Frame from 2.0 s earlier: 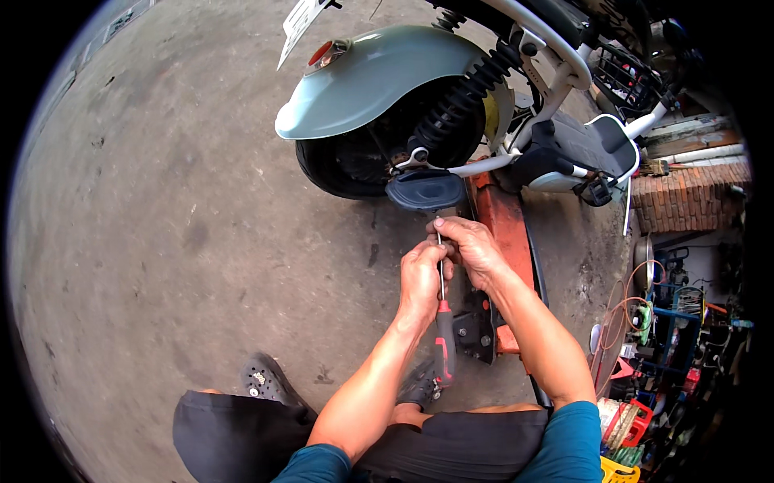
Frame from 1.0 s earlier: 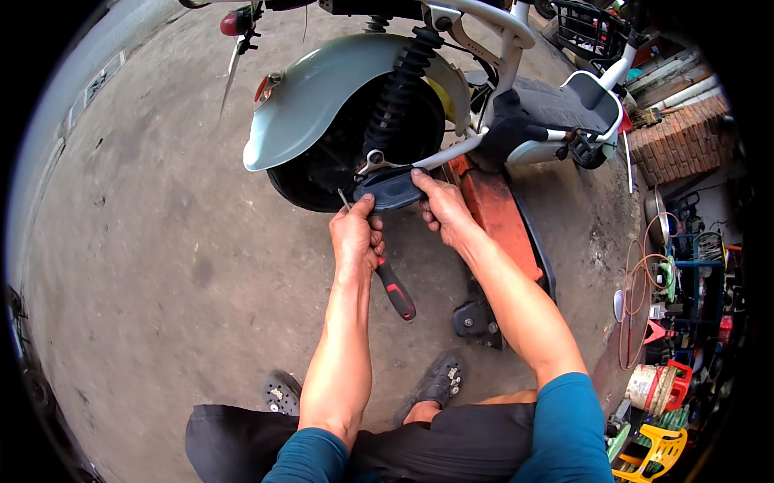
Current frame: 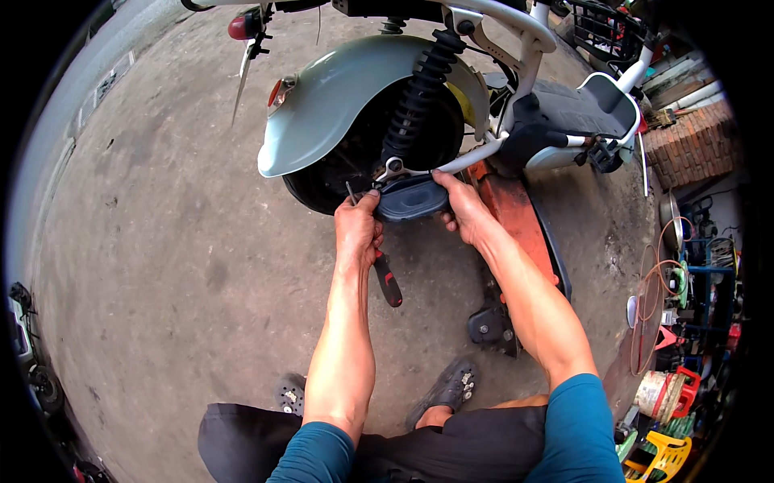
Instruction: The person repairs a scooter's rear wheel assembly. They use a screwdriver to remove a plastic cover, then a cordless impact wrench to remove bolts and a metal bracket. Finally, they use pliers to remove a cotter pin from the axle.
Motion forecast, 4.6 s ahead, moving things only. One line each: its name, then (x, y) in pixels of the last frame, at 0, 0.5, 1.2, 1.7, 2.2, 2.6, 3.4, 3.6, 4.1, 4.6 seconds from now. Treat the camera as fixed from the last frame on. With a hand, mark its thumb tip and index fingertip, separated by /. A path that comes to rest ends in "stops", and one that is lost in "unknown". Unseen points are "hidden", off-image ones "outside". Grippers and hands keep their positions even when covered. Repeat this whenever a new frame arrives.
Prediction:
red and black screwdriver: (383, 273) (381, 279) (384, 279) (386, 279) (404, 282) (410, 286) (388, 352) (384, 357) (354, 358) (354, 358)
dark plastic cover: (410, 199) (411, 198) (413, 199) (415, 200) (424, 204) (423, 209) (403, 308) stops
left hand: (375, 190)/(372, 200) (375, 191)/(377, 201) (373, 192)/(380, 209) (377, 194)/(382, 211) (380, 198)/(388, 210) (382, 205)/(390, 219) (377, 300)/(377, 302) (366, 309)/(352, 305) (379, 436)/(366, 418) outside
right hand: (437, 168)/(437, 192) (438, 165)/(437, 184) (438, 164)/(437, 183) (440, 164)/(439, 184) (440, 167)/(436, 179) (441, 174)/(436, 187) (416, 287)/(425, 292) (418, 290)/(429, 288) (393, 421)/(398, 402) outside

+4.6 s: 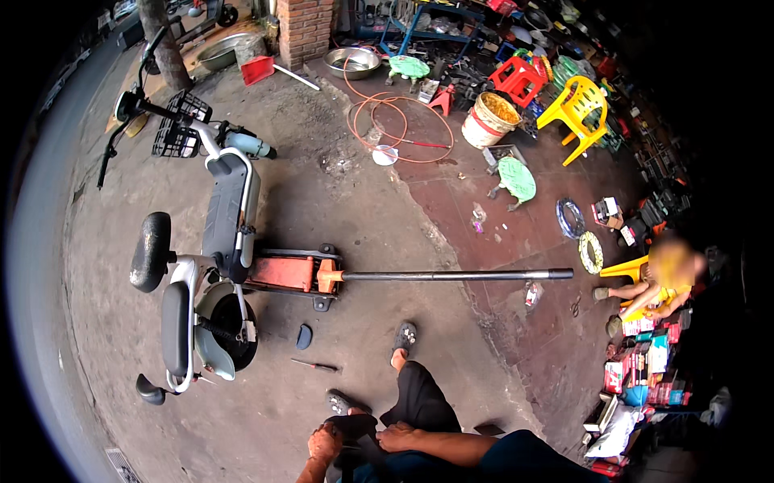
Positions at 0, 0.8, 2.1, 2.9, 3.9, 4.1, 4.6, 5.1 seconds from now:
left hand: (341, 431)/(334, 425) (560, 297)/(562, 270) (560, 264)/(552, 270) (585, 205)/(583, 209) (512, 131)/(511, 140) (509, 129)/(506, 138) (472, 127)/(467, 133) (530, 144)/(530, 148)
right hand: (383, 443)/(383, 439) (560, 349)/(554, 350) (604, 194)/(601, 196) (566, 130)/(565, 133) (474, 87)/(475, 92) (462, 87)/(465, 93) (462, 73)/(464, 78) (459, 93)/(461, 97)

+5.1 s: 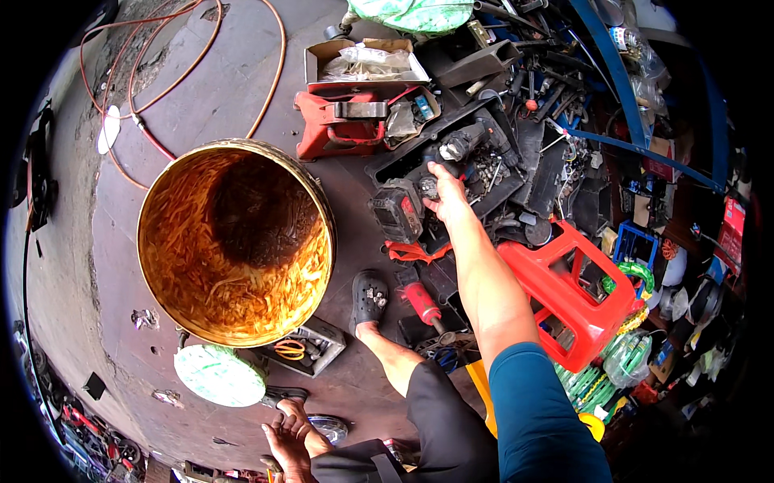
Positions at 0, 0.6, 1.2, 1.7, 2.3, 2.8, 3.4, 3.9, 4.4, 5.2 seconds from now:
gray cordless impact wrench with battery: (399, 205) (399, 205) (399, 205) (389, 206) (400, 382) outside (279, 443) (296, 337) (325, 313) (325, 313)
blue and gray cordless drill: (432, 184) (443, 303) (469, 219) (467, 218) (467, 218) (467, 218) (467, 218) (467, 218) hidden hidden
gray metal tray of sockets: (302, 347) (302, 347) (302, 347) (302, 347) (302, 347) (302, 347) (302, 347) (302, 347) (296, 324) (315, 479)
left hand: (258, 425)/(280, 413) (381, 424)/(380, 403) (331, 434)/(326, 423) (363, 430)/(359, 419) (357, 439)/(359, 417) (314, 476)/(319, 467) (295, 441)/(294, 426) (294, 342)/(301, 335) (332, 353)/(337, 349) (311, 482)/(307, 475)
right hand: (432, 164)/(432, 174) (463, 366)/(482, 315) (485, 260)/(494, 227) (384, 185)/(394, 194) (431, 423)/(425, 382) outside (311, 343)/(313, 327) (283, 310)/(273, 292) (260, 293)/(253, 291) (346, 477)/(332, 464)

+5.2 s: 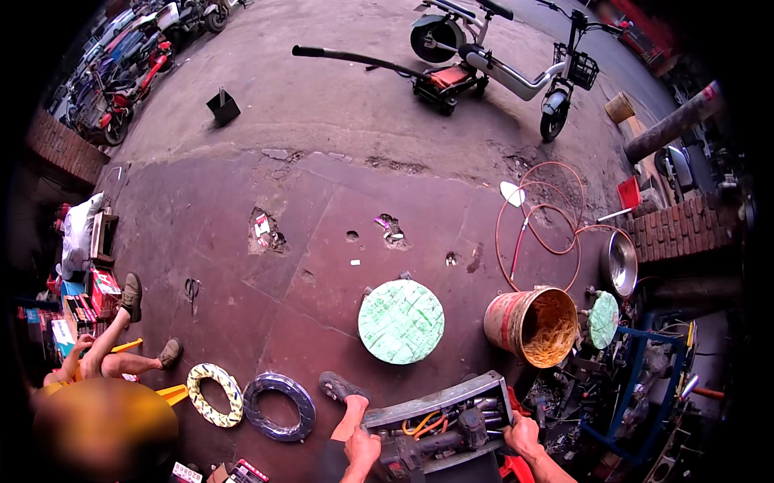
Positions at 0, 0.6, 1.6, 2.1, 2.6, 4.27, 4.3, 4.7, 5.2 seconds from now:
gray cordless impact wrench with battery: (433, 444) (433, 444) (433, 444) (433, 444) (433, 444) (345, 25) (344, 24) (331, 26) (354, 20)
gray metal tray of sockets: (435, 429) (209, 348) (206, 40) outside (358, 10) (371, 28) stops
left hand: (374, 434)/(360, 427) (154, 355)/(150, 349) (175, 46)/(178, 47) outside (335, 5)/(334, 8) (346, 28)/(347, 28) (345, 27)/(345, 28) (335, 27)/(335, 29) (357, 22)/(360, 24)
right hand: (507, 426)/(508, 414) (323, 347)/(332, 336) (239, 49)/(246, 52) (326, 9)/(332, 13) (376, 23)/(382, 27) (378, 55)/(379, 54) (377, 56)/(377, 56) (377, 56)/(377, 58) (384, 30)/(388, 30)

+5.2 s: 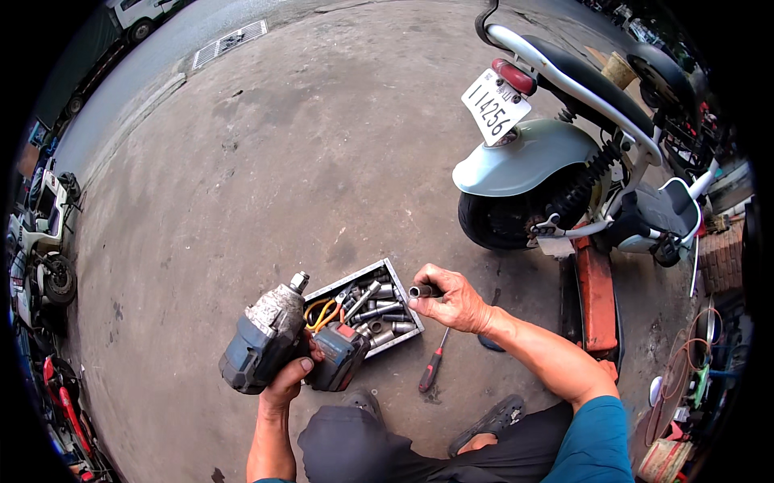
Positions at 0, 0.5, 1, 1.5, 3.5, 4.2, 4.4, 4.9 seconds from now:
gray cordless impact wrench with battery: (278, 342) (320, 339) (293, 338) (318, 340) (490, 346) (491, 352) (490, 351) (513, 319)
long steel socket: (424, 291) (435, 247) (392, 232) (425, 256) (515, 269) (517, 274) (516, 273) (531, 252)
left hand: (307, 365)/(306, 329) (350, 362)/(347, 341) (331, 361)/(325, 343) (347, 367)/(350, 333) (495, 362)/(490, 344) (498, 366)/(495, 351) (497, 363)/(494, 351) (510, 333)/(510, 317)
right hand: (415, 305)/(422, 290) (447, 218)/(433, 229) (389, 203)/(372, 225) (446, 215)/(421, 263) (516, 268)/(512, 279) (519, 275)/(513, 283) (519, 275)/(512, 281) (535, 259)/(524, 265)

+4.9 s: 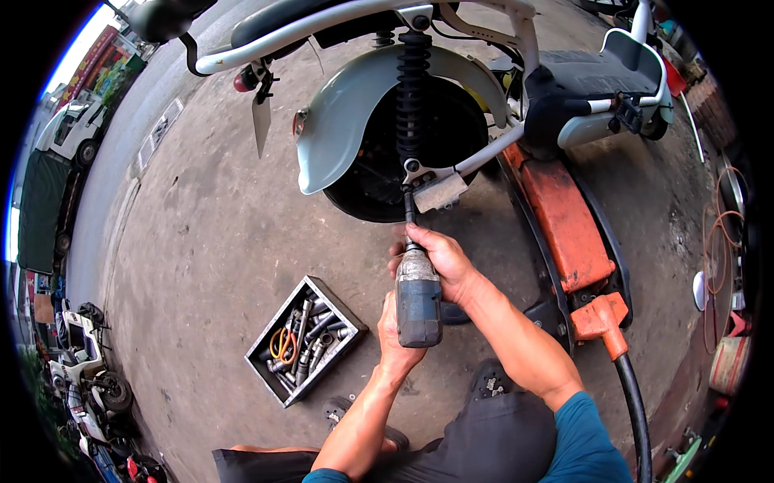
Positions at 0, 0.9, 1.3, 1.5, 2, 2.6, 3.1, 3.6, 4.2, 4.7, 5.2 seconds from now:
gray cordless impact wrench with battery: (417, 299) (419, 307) (421, 300) (426, 297) (436, 290) (436, 289) (425, 322) (430, 339) (345, 351) (311, 388) (287, 382)
long steel socket: (410, 215) (407, 215) (409, 212) (409, 211) (413, 209) (412, 208) (417, 247) (414, 253) (341, 269) (314, 306) (290, 316)
left hand: (429, 313)/(419, 296) (434, 319)/(428, 306) (437, 314)/(430, 298) (442, 314)/(429, 291) (443, 306)/(416, 290) (445, 304)/(419, 287) (430, 337)/(427, 323) (438, 348)/(435, 337) (376, 358)/(369, 339) (336, 393)/(324, 364) (302, 384)/(308, 359)
right hand: (411, 224)/(403, 236) (405, 229)/(395, 235) (409, 221)/(403, 236) (416, 215)/(397, 227) (444, 184)/(437, 191) (445, 184)/(436, 191) (416, 236)/(406, 250) (423, 250)/(406, 264) (430, 277)/(428, 248) (403, 226)/(430, 204) (386, 186)/(411, 175)

